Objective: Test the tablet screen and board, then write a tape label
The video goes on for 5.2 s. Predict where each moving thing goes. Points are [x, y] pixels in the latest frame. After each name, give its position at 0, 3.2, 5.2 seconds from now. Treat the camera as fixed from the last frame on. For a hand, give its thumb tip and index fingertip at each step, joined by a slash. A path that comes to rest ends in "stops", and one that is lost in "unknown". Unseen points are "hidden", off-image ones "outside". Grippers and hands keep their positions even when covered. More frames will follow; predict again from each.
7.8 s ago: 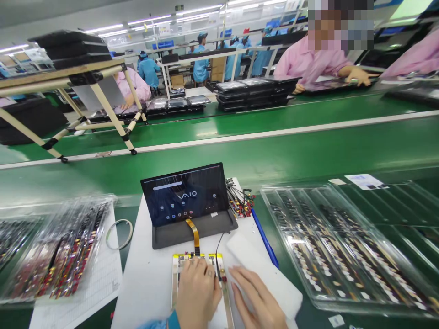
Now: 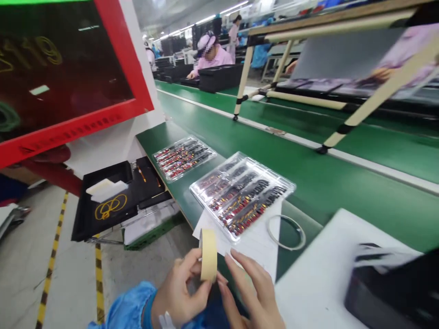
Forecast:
beige masking tape roll: [208, 255] [221, 272] hidden
left hand: [208, 277]/[217, 255] [230, 303]/[239, 295] [293, 302]/[305, 287]

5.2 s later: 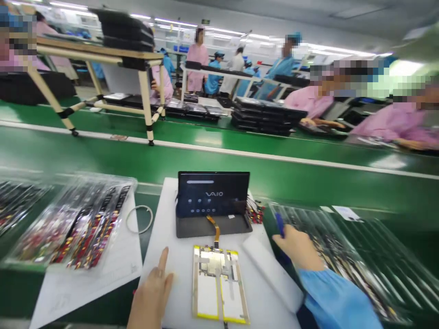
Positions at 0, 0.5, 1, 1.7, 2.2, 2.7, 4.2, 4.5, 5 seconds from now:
blue marker pen: hidden [208, 307] [196, 276] [181, 287] [183, 288] [185, 291] [191, 290] stops
blue pen cap: hidden [181, 319] [169, 312] [154, 304] stops
left hand: [163, 269]/[165, 250] [178, 325]/[178, 318] [153, 306]/[156, 311] [157, 302]/[158, 303] [156, 300]/[157, 301] stops

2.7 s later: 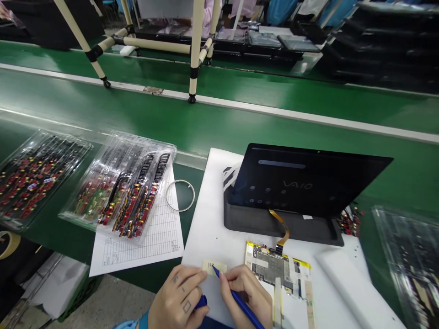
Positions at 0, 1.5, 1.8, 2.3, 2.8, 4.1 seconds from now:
blue marker pen: [242, 304] [250, 306] [250, 307] [254, 308] [253, 308] [257, 309]
right hand: [223, 271]/[231, 297] [230, 273]/[238, 298] [231, 274]/[239, 301] [233, 273]/[241, 299] [233, 273]/[239, 299] [238, 272]/[247, 302]

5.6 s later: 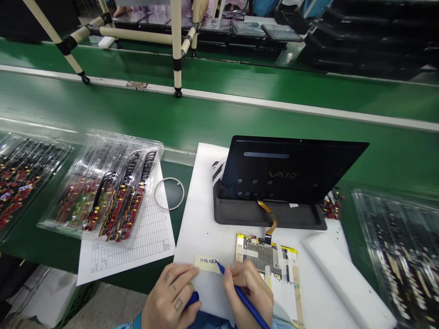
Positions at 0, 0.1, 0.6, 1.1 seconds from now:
blue marker pen: [247, 301] [247, 301] [281, 326] outside
blue pen cap: [193, 297] [193, 298] [198, 309] outside
left hand: [197, 297]/[197, 291] [197, 298]/[197, 293] [202, 318]/[201, 298] outside/[216, 316]
right hand: [228, 267]/[236, 294] [227, 267]/[235, 295] [264, 291]/[246, 310] [255, 314]/outside

